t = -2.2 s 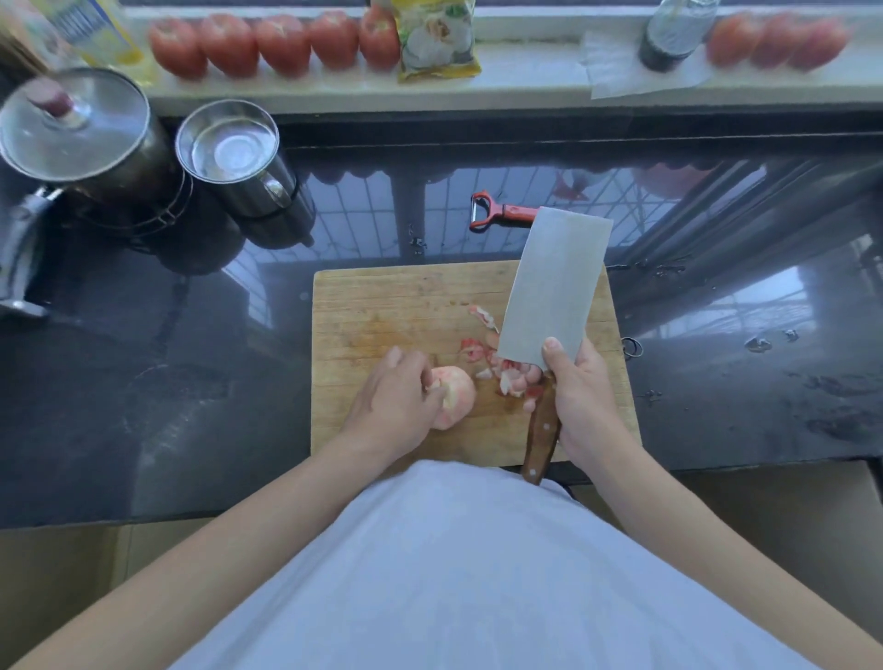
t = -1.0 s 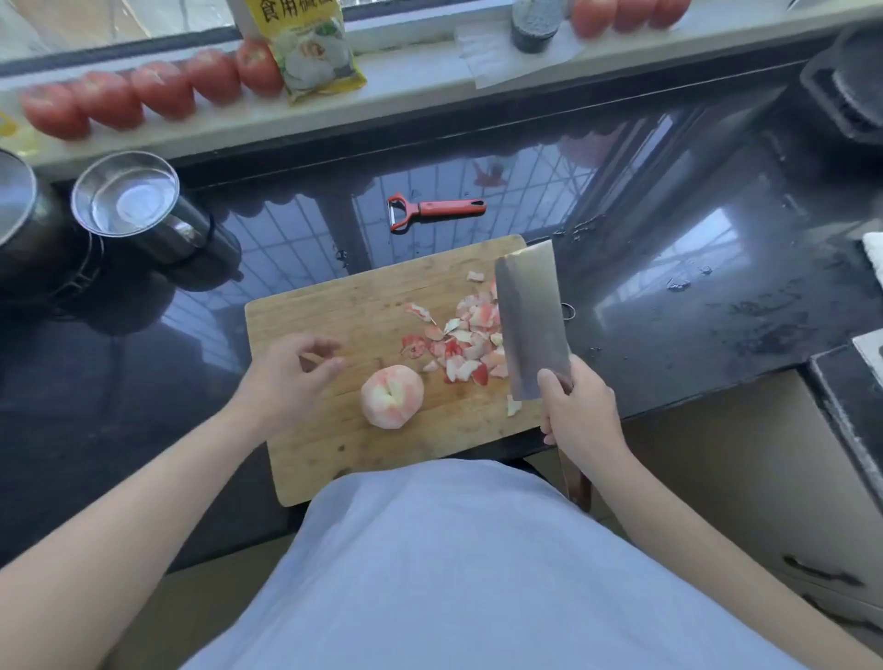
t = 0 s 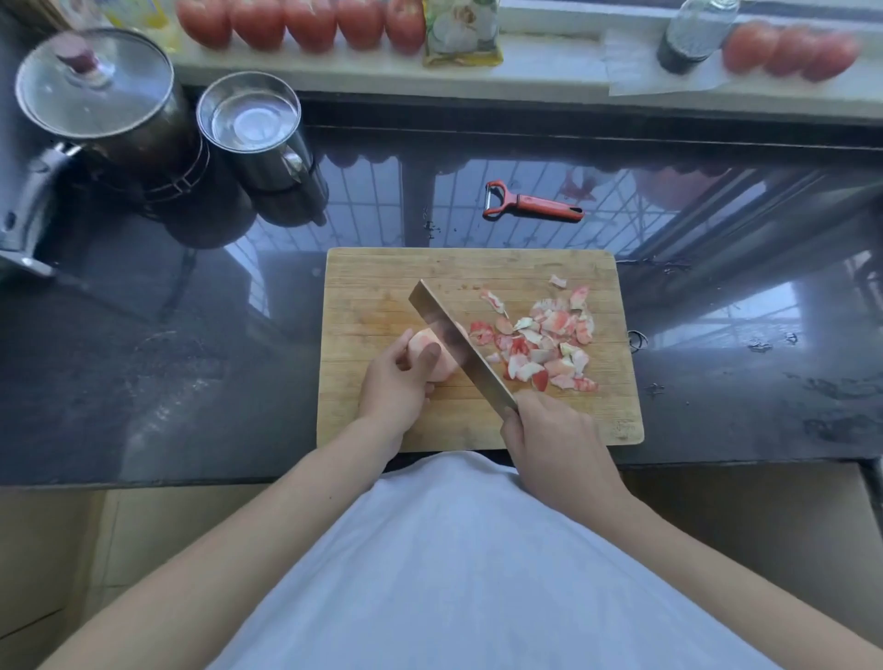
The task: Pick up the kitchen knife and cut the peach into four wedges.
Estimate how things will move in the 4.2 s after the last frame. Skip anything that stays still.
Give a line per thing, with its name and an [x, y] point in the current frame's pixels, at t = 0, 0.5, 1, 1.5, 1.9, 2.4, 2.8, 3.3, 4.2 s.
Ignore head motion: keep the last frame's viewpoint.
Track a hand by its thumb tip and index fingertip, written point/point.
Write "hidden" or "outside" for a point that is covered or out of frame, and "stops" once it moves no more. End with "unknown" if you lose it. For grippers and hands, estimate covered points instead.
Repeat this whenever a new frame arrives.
cleaver with wooden handle: [469, 356] [472, 363] [457, 350] [444, 332] [467, 328] [428, 323] [473, 307] [456, 295] [441, 281]
peeled peach / peach half with pit: [435, 354] [440, 347] [438, 341] [433, 333] [434, 329] [435, 321] [442, 316] [455, 306] [450, 300]
left hand: [433, 337]/[412, 325] [435, 330]/[410, 323] [430, 329]/[415, 329] [439, 354]/[418, 330] [449, 349]/[427, 328] [431, 345]/[414, 331] [436, 345]/[425, 309] [449, 334]/[435, 315] [447, 322]/[430, 310]
right hand: [516, 414]/[529, 433] [524, 425]/[530, 437] [516, 405]/[503, 402] [496, 393]/[486, 379] [495, 368]/[498, 356] [491, 395]/[475, 364] [510, 366]/[495, 326] [513, 363]/[487, 329] [492, 345]/[474, 293]

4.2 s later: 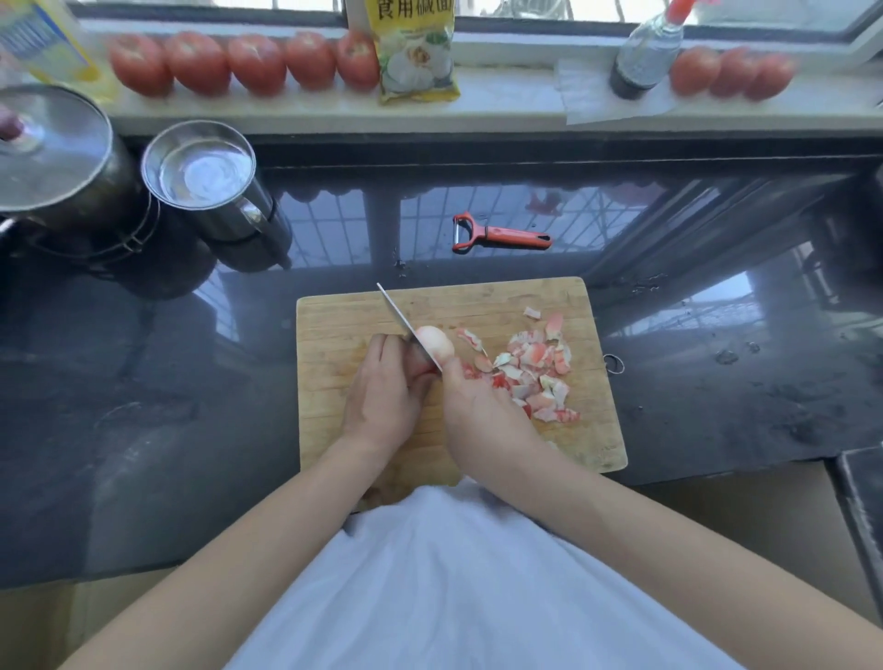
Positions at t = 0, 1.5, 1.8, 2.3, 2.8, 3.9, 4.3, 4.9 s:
cleaver with wooden handle: [417, 338] [403, 368] [407, 368] [485, 358] [490, 370] [632, 366] [638, 365] [666, 346]
peeled peach / peach half with pit: [428, 352] [406, 392] [403, 391] [377, 405] stops
peeled peach piece (half, then wedge): hidden [452, 374] [552, 390] stops
left hand: [426, 373]/[408, 361] [417, 399]/[394, 369] [422, 412]/[389, 364] [396, 425]/[359, 397] [378, 431]/[378, 384] [550, 342]/[550, 358] [566, 356]/[568, 363] [456, 334]/[465, 329]
right hand: [474, 401]/[452, 347] [467, 420]/[439, 384] [467, 417]/[448, 404] [503, 407]/[503, 397] [501, 410]/[491, 391] [648, 404]/[629, 380] [661, 406]/[639, 381] [683, 383]/[667, 362]

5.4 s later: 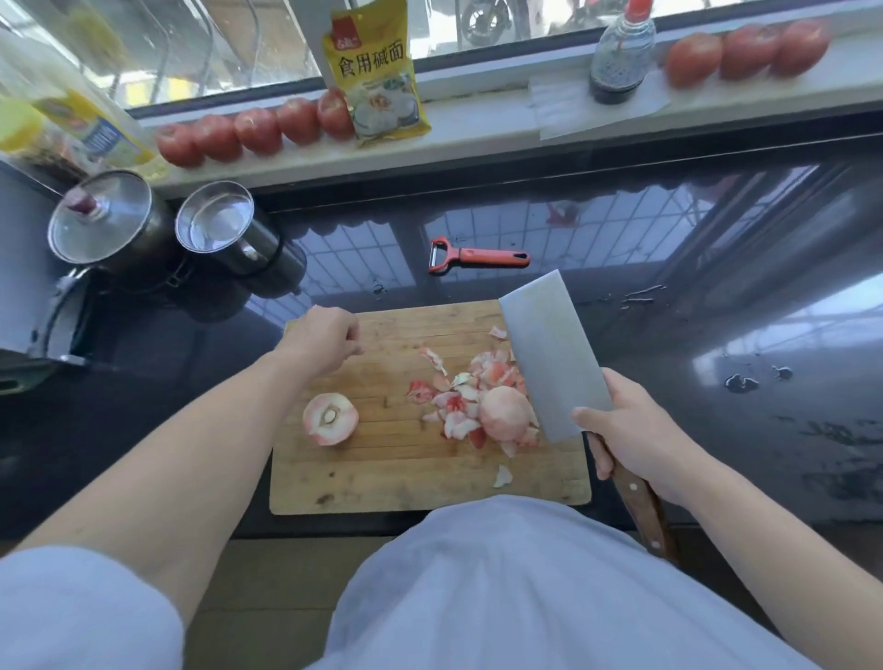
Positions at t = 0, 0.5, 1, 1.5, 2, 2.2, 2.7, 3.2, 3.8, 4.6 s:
cleaver with wooden handle: [561, 370] [550, 374] [593, 383] [613, 399] [593, 419] [588, 443] [383, 397] [336, 363] [313, 371] [386, 403]
peeled peach piece (half, then wedge): [505, 413] [505, 413] [505, 413] [515, 405] [516, 400] [437, 367] [249, 435] [202, 436] [224, 410] [235, 412]
pile of peach peels: [473, 394] [473, 394] [473, 394] [473, 394] [473, 394] [473, 394] [473, 394] [473, 394] [473, 394] [441, 404]
left hand: [353, 346]/[345, 350] [321, 342]/[325, 338] [487, 408]/[489, 368] [507, 417]/[512, 387] [503, 414]/[526, 385] [456, 375]/[461, 354] [228, 418]/[259, 408] [187, 418]/[209, 412] [208, 392]/[232, 390] [222, 392]/[242, 388]
right hand: [580, 414]/[569, 397] [572, 418]/[559, 400] [610, 430]/[596, 409] [626, 443]/[612, 419] [606, 469]/[593, 440] [595, 493]/[586, 461] [401, 433]/[400, 418] [366, 398]/[361, 391] [358, 400]/[342, 401] [400, 461]/[388, 454]

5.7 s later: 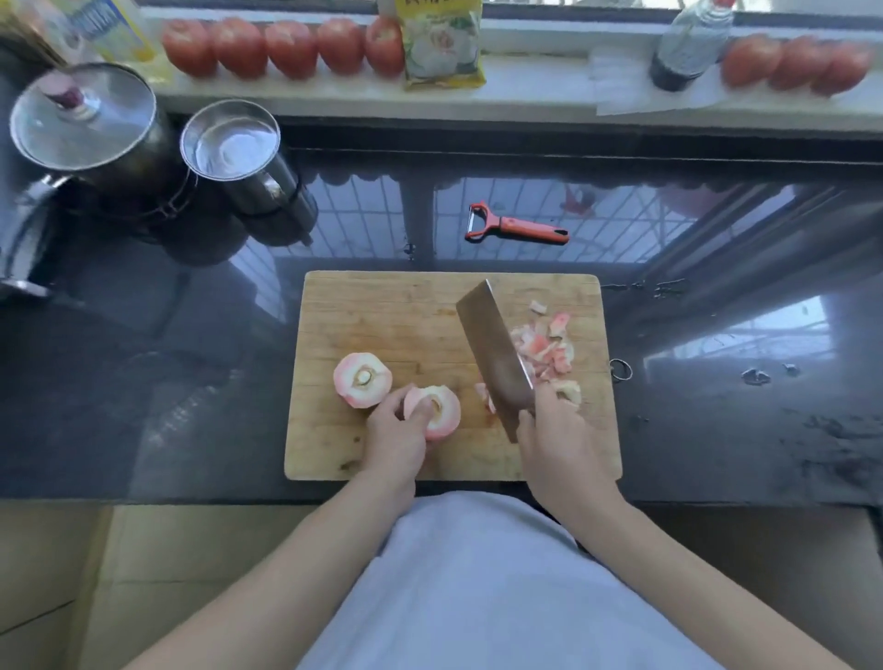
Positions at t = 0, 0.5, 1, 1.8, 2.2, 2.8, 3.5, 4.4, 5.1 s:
cleaver with wooden handle: [499, 367] [488, 368] [495, 353] [498, 344] [505, 345] [491, 338] [468, 363] [443, 386] [457, 402]
peeled peach piece (half, then wedge): [433, 412] [438, 436] [441, 420] [447, 412] [457, 414] [453, 410] [443, 415] [445, 400] [451, 412]
left hand: [425, 399]/[419, 380] [433, 425]/[428, 403] [442, 412]/[423, 397] [452, 406]/[429, 405] [461, 410]/[437, 409] [459, 408]/[438, 399] [442, 405]/[429, 403] [435, 384]/[423, 394] [438, 400]/[430, 409]
right hand: [530, 409]/[530, 415] [500, 407]/[501, 416] [505, 395]/[503, 402] [503, 391]/[504, 404] [508, 394]/[509, 410] [503, 395]/[508, 410] [494, 409]/[500, 418] [506, 454]/[491, 453] [528, 466]/[500, 457]

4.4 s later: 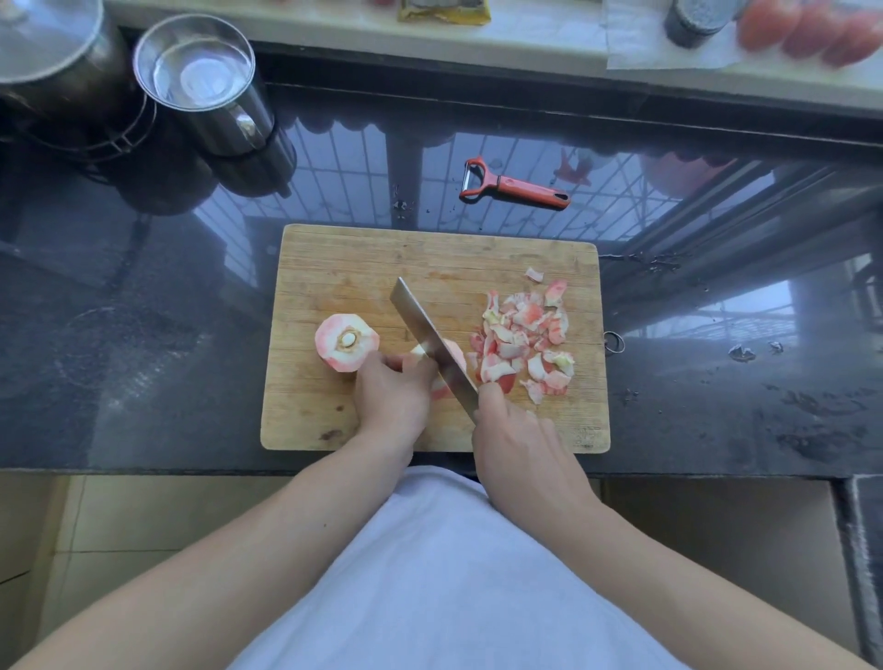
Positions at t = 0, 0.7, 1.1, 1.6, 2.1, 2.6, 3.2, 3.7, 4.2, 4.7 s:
cleaver with wooden handle: [439, 352] [456, 370] [431, 337] [437, 346] [449, 372] [435, 355] [412, 293] [403, 303] [396, 298] [407, 308]
peeled peach piece (half, then wedge): [439, 367] [444, 381] [444, 377] [443, 380] [442, 380] [434, 366] [423, 340] [403, 321] [396, 310] [409, 325]
left hand: [429, 351]/[415, 361] [431, 368]/[421, 377] [428, 365]/[418, 374] [430, 364]/[423, 375] [435, 367]/[421, 377] [420, 363]/[425, 367] [416, 352]/[411, 348] [408, 313]/[396, 335] [387, 310]/[386, 304] [418, 343]/[396, 323]
right hand: [503, 425]/[489, 424] [529, 438]/[501, 428] [487, 406]/[464, 372] [490, 416]/[474, 398] [518, 444]/[492, 431] [508, 446]/[488, 427] [450, 324]/[454, 324] [484, 362]/[463, 353] [476, 351]/[448, 342] [480, 375]/[456, 357]

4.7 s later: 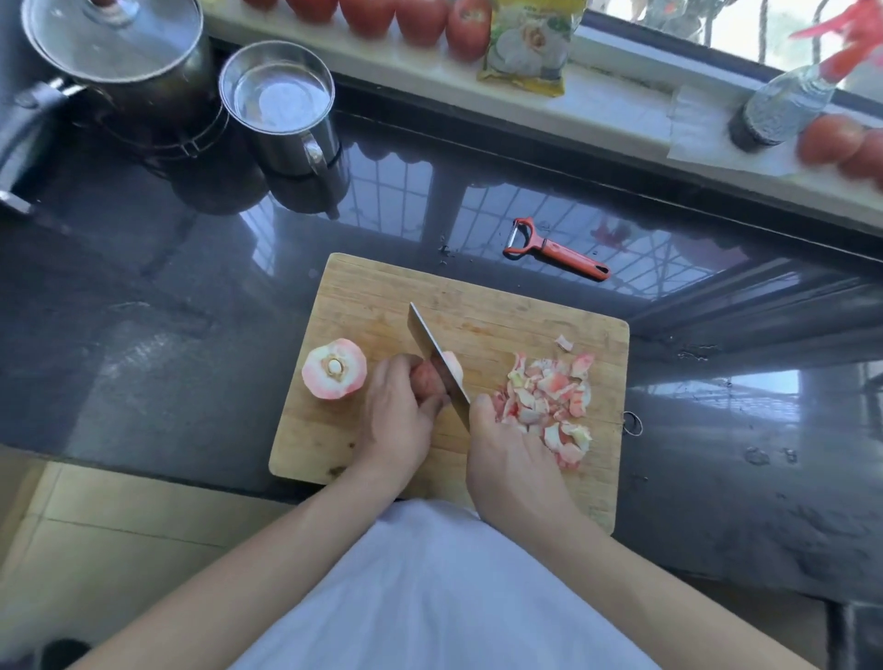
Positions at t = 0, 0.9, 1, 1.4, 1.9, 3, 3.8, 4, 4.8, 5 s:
cleaver with wooden handle: [441, 367] [434, 365] [433, 368] [434, 363] [461, 372] [768, 482] [601, 423] [567, 424] [553, 425] [551, 429]
peeled peach piece (half, then wedge): [436, 377] [434, 374] [433, 377] [425, 426] [406, 473] [439, 407] [439, 407] [439, 407] [455, 431] [456, 442]
peeled peach wedge: hidden hidden hidden [476, 390] [620, 442] [639, 453] [439, 311] [418, 310] [403, 312] [403, 312]
left hand: [442, 397]/[424, 372] [426, 380]/[420, 370] [421, 380]/[421, 369] [372, 393]/[394, 363] [371, 415]/[395, 391] [609, 448]/[617, 430] [430, 306]/[425, 304] [403, 321]/[402, 303] [458, 418]/[470, 417] [467, 431]/[461, 419]
right hand: [503, 448]/[484, 428] [489, 441]/[468, 417] [492, 451]/[472, 426] [483, 442]/[468, 415] [487, 439]/[495, 431] [765, 527]/[775, 543] [610, 472]/[627, 484] [574, 469]/[594, 488] [563, 466]/[573, 476] [563, 470]/[566, 470]

